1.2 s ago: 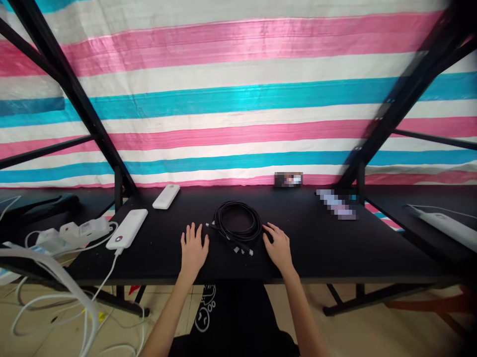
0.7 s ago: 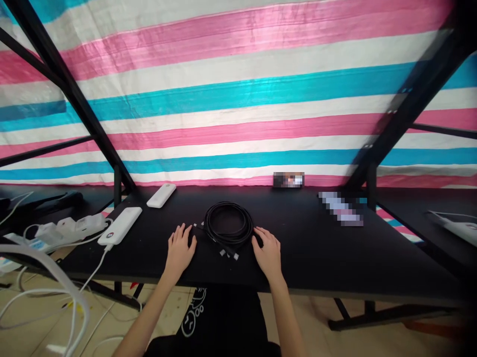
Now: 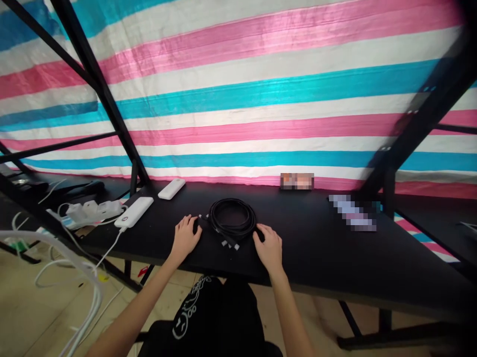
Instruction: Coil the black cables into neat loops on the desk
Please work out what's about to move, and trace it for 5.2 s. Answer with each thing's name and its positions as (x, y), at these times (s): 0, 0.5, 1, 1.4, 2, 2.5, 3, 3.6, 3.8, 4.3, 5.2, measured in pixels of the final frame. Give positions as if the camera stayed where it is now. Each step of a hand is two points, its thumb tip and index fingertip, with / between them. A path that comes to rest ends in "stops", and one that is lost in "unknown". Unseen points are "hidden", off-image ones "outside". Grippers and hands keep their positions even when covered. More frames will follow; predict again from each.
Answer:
coiled bundle of black cables: (232, 220) (232, 220) (232, 220) (226, 215) (190, 201) stops
left hand: (199, 226)/(197, 218) (201, 226)/(198, 218) (205, 231)/(207, 214) (235, 237)/(232, 225) (188, 230)/(182, 213) (182, 237)/(177, 224) (180, 253)/(181, 240) (202, 341)/(210, 341) (183, 319)/(191, 306) (181, 318)/(186, 307) (201, 334)/(206, 325)
right hand: (256, 232)/(254, 226) (255, 228)/(256, 226) (254, 229)/(256, 221) (251, 236)/(250, 219) (251, 230)/(252, 231) (246, 236)/(249, 230) (244, 236)/(252, 226) (241, 235)/(248, 224) (237, 232)/(241, 222) (237, 232)/(240, 221) (235, 232)/(244, 222)

